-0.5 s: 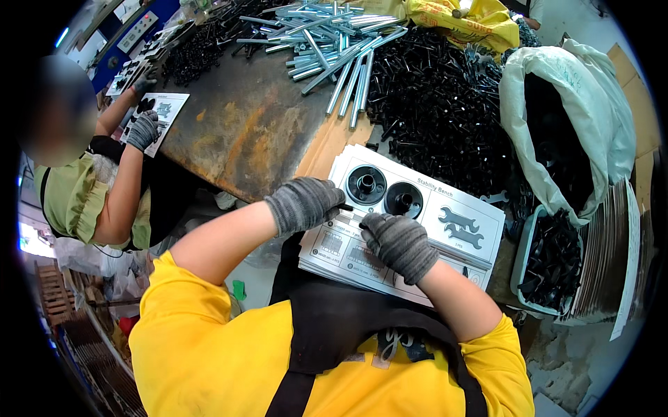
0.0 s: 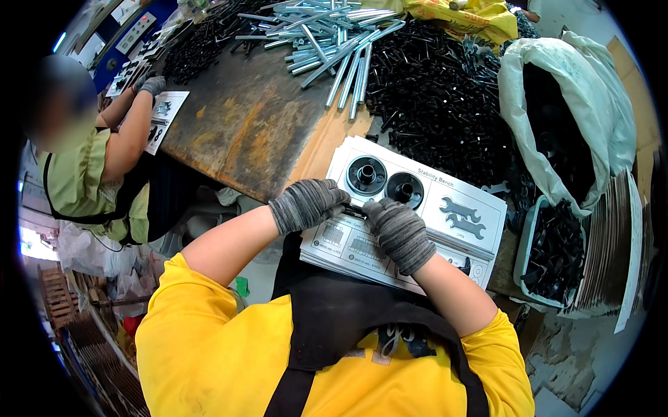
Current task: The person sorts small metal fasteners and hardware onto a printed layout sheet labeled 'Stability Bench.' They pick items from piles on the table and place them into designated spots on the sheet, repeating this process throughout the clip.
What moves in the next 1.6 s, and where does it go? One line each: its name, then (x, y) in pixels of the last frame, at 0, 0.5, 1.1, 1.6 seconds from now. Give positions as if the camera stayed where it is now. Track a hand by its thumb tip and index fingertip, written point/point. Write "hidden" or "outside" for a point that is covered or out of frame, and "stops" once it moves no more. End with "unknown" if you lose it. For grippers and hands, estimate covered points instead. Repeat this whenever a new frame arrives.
left hand: (341, 210)/(345, 200) (344, 181)/(350, 163) (372, 130)/(372, 125) (373, 133)/(372, 119)
right hand: (369, 224)/(371, 212) (394, 183)/(394, 173) (413, 140)/(413, 130) (389, 142)/(393, 132)

